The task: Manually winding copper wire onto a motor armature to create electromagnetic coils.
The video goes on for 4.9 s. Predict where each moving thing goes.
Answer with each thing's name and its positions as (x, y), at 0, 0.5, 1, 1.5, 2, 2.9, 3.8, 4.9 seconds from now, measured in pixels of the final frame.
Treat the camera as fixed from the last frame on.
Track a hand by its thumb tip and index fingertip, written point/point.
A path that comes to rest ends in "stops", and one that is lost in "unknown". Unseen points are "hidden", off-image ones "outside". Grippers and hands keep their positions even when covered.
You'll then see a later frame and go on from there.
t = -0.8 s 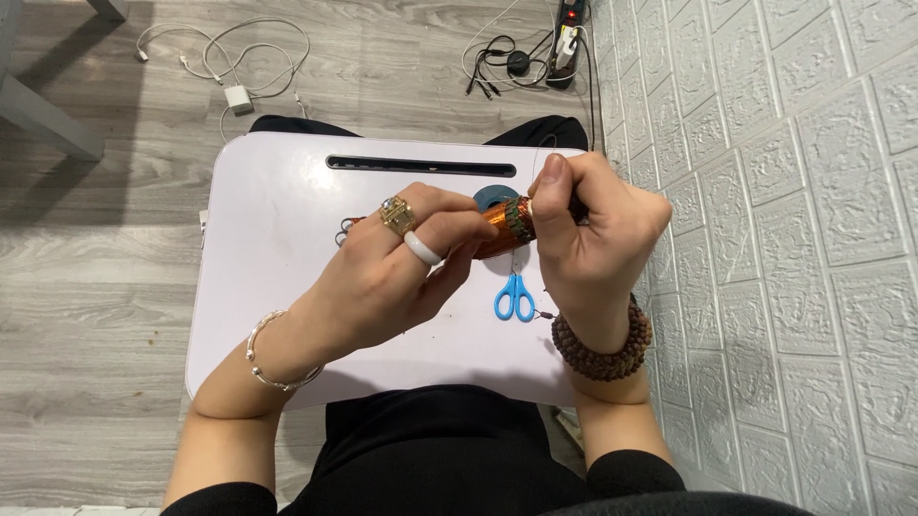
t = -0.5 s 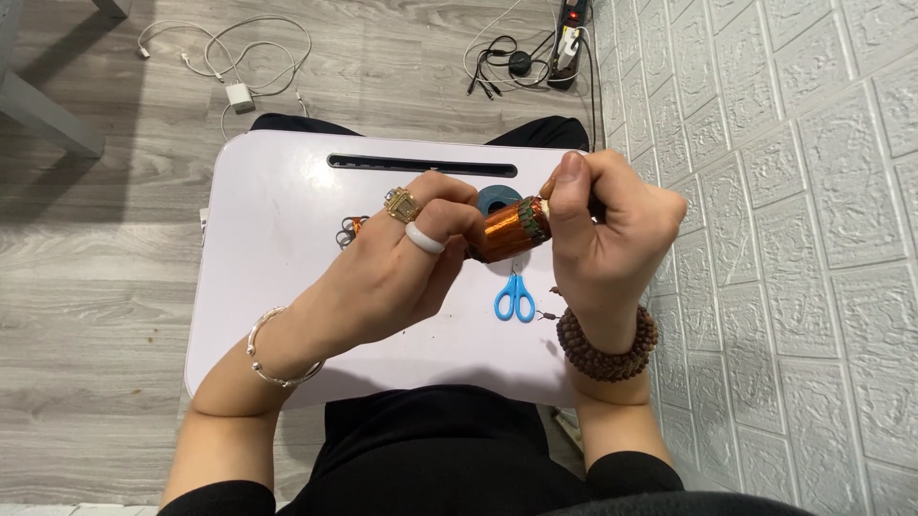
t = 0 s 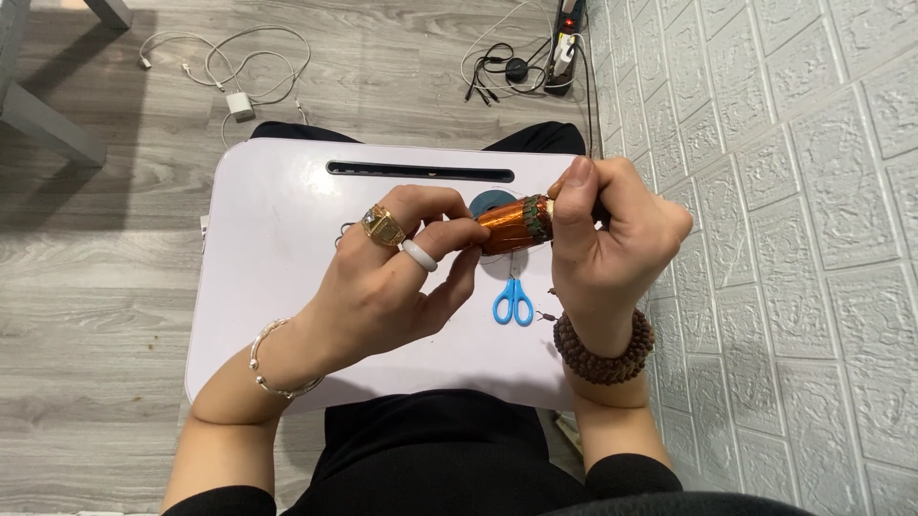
copper-wound motor armature: (509, 226) (490, 229) (487, 230) (492, 221) (484, 227) (504, 233) (477, 238) (487, 238)
left hand: (472, 243)/(474, 227) (472, 235)/(460, 224) (470, 240)/(456, 230) (472, 229)/(466, 221) (471, 231)/(458, 225) (470, 245)/(458, 232) (451, 238)/(445, 237) (471, 246)/(468, 239)
right hand: (585, 165)/(563, 200) (560, 186)/(546, 208) (562, 182)/(543, 210) (571, 178)/(551, 204) (547, 190)/(538, 206) (598, 174)/(559, 198) (533, 223)/(526, 228) (556, 195)/(537, 209)

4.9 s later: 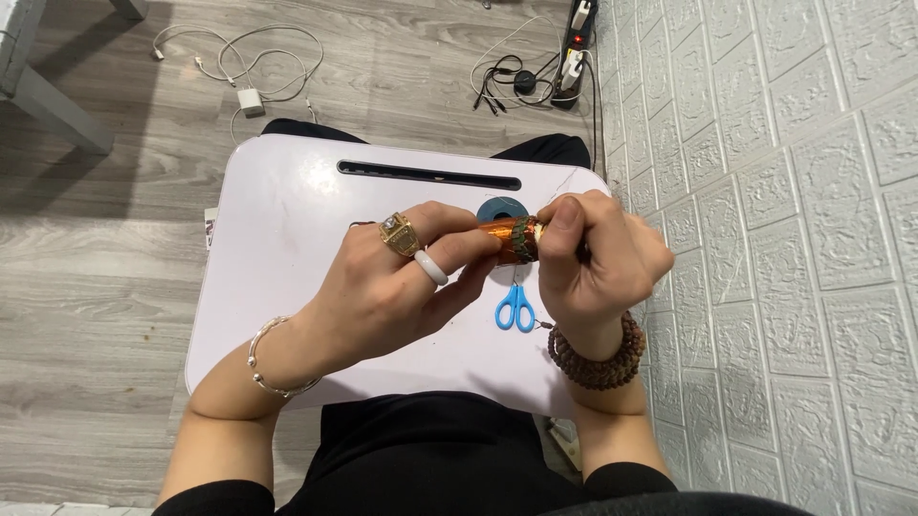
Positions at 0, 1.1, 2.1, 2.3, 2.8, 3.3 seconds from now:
copper-wound motor armature: (503, 241) (520, 235) (467, 280) (468, 288) (473, 274) (471, 266)
left hand: (487, 248)/(486, 240) (505, 281)/(517, 198) (441, 307)/(453, 257) (444, 312)/(450, 274) (443, 304)/(446, 267) (441, 298)/(446, 251)
right hand: (573, 202)/(552, 215) (612, 175)/(570, 199) (510, 263)/(503, 256) (505, 267)/(496, 263) (511, 258)/(510, 255) (506, 253)/(512, 236)

